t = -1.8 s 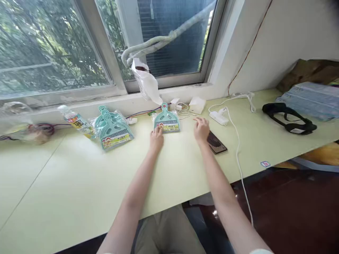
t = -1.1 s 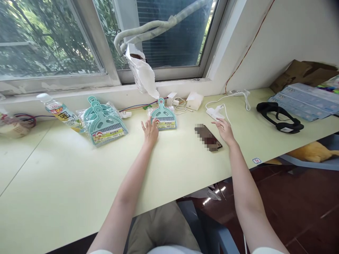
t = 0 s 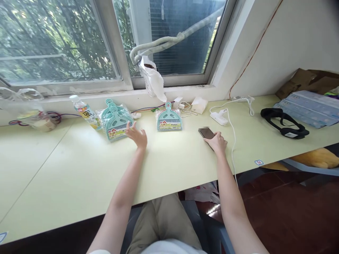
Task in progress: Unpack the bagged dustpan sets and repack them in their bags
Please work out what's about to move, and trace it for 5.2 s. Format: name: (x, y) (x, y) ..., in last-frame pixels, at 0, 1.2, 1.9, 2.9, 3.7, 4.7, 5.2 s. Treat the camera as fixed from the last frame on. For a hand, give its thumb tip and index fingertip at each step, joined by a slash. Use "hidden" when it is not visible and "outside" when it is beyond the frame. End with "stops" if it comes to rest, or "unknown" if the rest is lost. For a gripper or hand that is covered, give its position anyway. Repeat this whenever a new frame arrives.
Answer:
teal dustpan: (118, 124) (121, 127) (132, 133) (141, 136) (148, 131) (129, 155) (139, 145)
teal hand brush with blue bristles: (118, 125) (121, 128) (133, 134) (141, 137) (148, 132) (130, 155) (139, 145)
yellow printed label card: (119, 132) (124, 135) (136, 140) (145, 143) (149, 139) (138, 158) (145, 148)
clear plastic bag: (118, 126) (121, 129) (133, 135) (141, 141) (148, 133) (121, 153) (89, 168)
left hand: (141, 130)/(135, 123) (109, 135)/(109, 134) (129, 147)/(126, 140) (117, 138)/(123, 134) (134, 143)/(135, 152) (124, 137)/(121, 133) (85, 144)/(83, 147)
right hand: (205, 138)/(215, 134) (140, 149)/(133, 144) (145, 141)/(145, 138) (149, 140)/(153, 135) (154, 137)/(161, 130) (138, 151)/(139, 144) (148, 141)/(149, 137)

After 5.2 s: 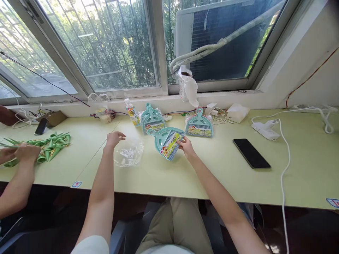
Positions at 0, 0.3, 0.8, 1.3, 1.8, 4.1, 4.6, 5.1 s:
teal dustpan: (167, 142) (170, 136) (156, 132) (170, 140) (171, 139) (164, 152) stops
teal hand brush with blue bristles: (168, 142) (170, 136) (155, 133) (165, 144) (164, 145) (211, 158) stops
yellow printed label card: (172, 146) (174, 141) (186, 150) hidden hidden (186, 150) stops
clear plastic bag: (129, 152) (117, 151) stops
left hand: (129, 134)/(127, 136) (147, 127)/(148, 127) (145, 130)/(147, 130) (162, 135)/(164, 134) (163, 138)/(165, 132) (152, 136)/(154, 140) (157, 140)/(157, 142) (158, 141)/(155, 146)
right hand: (176, 140)/(177, 136) (179, 138)/(181, 134) (185, 143)/(184, 141) (169, 138)/(170, 133) (167, 138)/(169, 137) unknown

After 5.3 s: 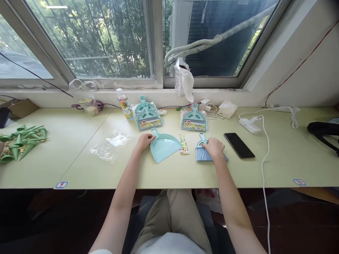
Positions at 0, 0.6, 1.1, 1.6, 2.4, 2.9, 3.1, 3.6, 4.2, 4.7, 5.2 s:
teal dustpan: (164, 147) (176, 147) (175, 149) (176, 148) (161, 132) (161, 132) (161, 132) (162, 132) (161, 128) (164, 129) (157, 133)
teal hand brush with blue bristles: (206, 151) (192, 147) (177, 150) (177, 150) (162, 133) (161, 133) (161, 133) (163, 132) (161, 128) (165, 129) (159, 132)
yellow printed label card: (183, 144) (183, 144) (183, 144) (183, 144) (183, 144) (186, 155) (183, 155) (166, 139) (165, 132) (169, 131) (164, 134)
clear plastic bag: (111, 146) (111, 146) (111, 146) (111, 146) (111, 146) (111, 146) (111, 146) (111, 146) (111, 146) (110, 147) (121, 141)
left hand: (155, 136)/(150, 142) (167, 141)/(164, 147) (159, 139)/(165, 136) (161, 141)/(167, 139) (157, 133)/(156, 129) (157, 135)/(155, 130) (158, 135)/(156, 130) (159, 135)/(158, 130) (161, 136)/(159, 129) (119, 143)/(119, 136) (126, 138)/(128, 138)
right hand: (202, 143)/(207, 144) (186, 139)/(188, 137) (172, 142)/(173, 141) (169, 142)/(171, 141) (182, 129)/(180, 129) (187, 147)/(184, 142) (186, 149)/(184, 145) (172, 134)/(173, 131) (166, 133)/(167, 131) (170, 134)/(170, 132) (165, 136)/(165, 132)

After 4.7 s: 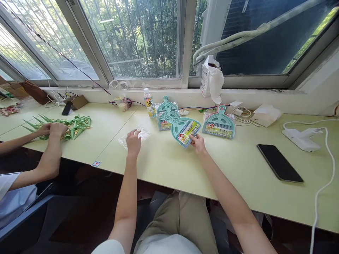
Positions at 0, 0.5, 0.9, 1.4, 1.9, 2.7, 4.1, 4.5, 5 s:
teal dustpan: (184, 130) (177, 132) (190, 129) (184, 132) (188, 128) (193, 125) (186, 125) (190, 127) (197, 125)
teal hand brush with blue bristles: (184, 130) (177, 132) (190, 129) (184, 132) (189, 128) (194, 126) (186, 126) (189, 128) (197, 126)
yellow printed label card: (189, 133) (183, 134) (194, 131) (188, 134) (193, 132) (196, 132) (187, 130) (190, 133) (196, 130)
clear plastic bag: (133, 139) (142, 136) (161, 120) (163, 122) (168, 118) (192, 126) (186, 127) (189, 129) (197, 127)
left hand: (141, 137)/(142, 131) (147, 133)/(149, 133) (164, 121)/(166, 118) (172, 126)/(175, 126) (170, 122)/(164, 117) (190, 134)/(191, 130) (179, 133)/(178, 129) (183, 137)/(182, 134) (188, 137)/(182, 124)
right hand: (189, 135)/(190, 134) (184, 136)/(184, 133) (195, 131)/(196, 129) (189, 135)/(190, 132) (192, 133)/(194, 132) (196, 132)/(198, 131) (201, 131)/(200, 130) (203, 130)/(203, 131) (208, 131)/(213, 126)

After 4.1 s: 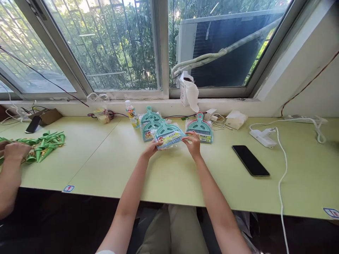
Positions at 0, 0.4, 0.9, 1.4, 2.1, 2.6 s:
teal dustpan: (169, 135) (172, 136) (180, 134) (195, 138) (198, 129) (199, 131)
teal hand brush with blue bristles: (169, 135) (172, 137) (180, 135) (195, 139) (198, 130) (199, 131)
yellow printed label card: (171, 140) (173, 142) (179, 139) (194, 145) (197, 135) (198, 136)
clear plastic bag: (169, 136) (172, 138) (180, 135) (194, 141) (198, 130) (199, 132)
left hand: (163, 143)/(162, 139) (167, 147)/(167, 144) (172, 146)/(166, 134) (182, 145)/(181, 147) (187, 136)/(184, 130) (200, 145)/(207, 144)
right hand: (183, 139)/(182, 138) (186, 138)/(186, 139) (190, 139)/(195, 133) (204, 145)/(208, 139) (209, 136)/(212, 132) (212, 133)/(218, 130)

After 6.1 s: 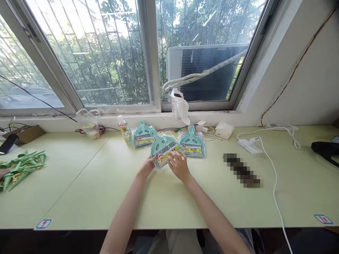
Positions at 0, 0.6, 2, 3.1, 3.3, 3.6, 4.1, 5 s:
teal dustpan: (165, 149) (164, 149) (160, 161) (164, 164) (165, 166) (167, 167) (153, 169) (155, 177)
teal hand brush with blue bristles: (165, 150) (164, 150) (161, 161) (164, 165) (166, 167) (162, 170) (188, 176) (201, 182)
yellow printed label card: (167, 157) (168, 155) (171, 166) (216, 172) (216, 179) stops
clear plastic bag: (165, 151) (165, 151) (114, 168) (107, 168) stops
left hand: (158, 155)/(158, 151) (159, 158)/(159, 153) (104, 161)/(97, 160) (155, 155)/(157, 157) (157, 156)/(160, 158) (158, 158)/(161, 158) (147, 157)/(149, 158) (135, 155)/(137, 162)
right hand: (169, 162)/(166, 158) (174, 156)/(174, 156) (172, 161)/(173, 156) (221, 170)/(225, 166) (188, 162)/(189, 161) (160, 163)/(163, 161) (182, 163)/(185, 165) (219, 161)/(220, 163)

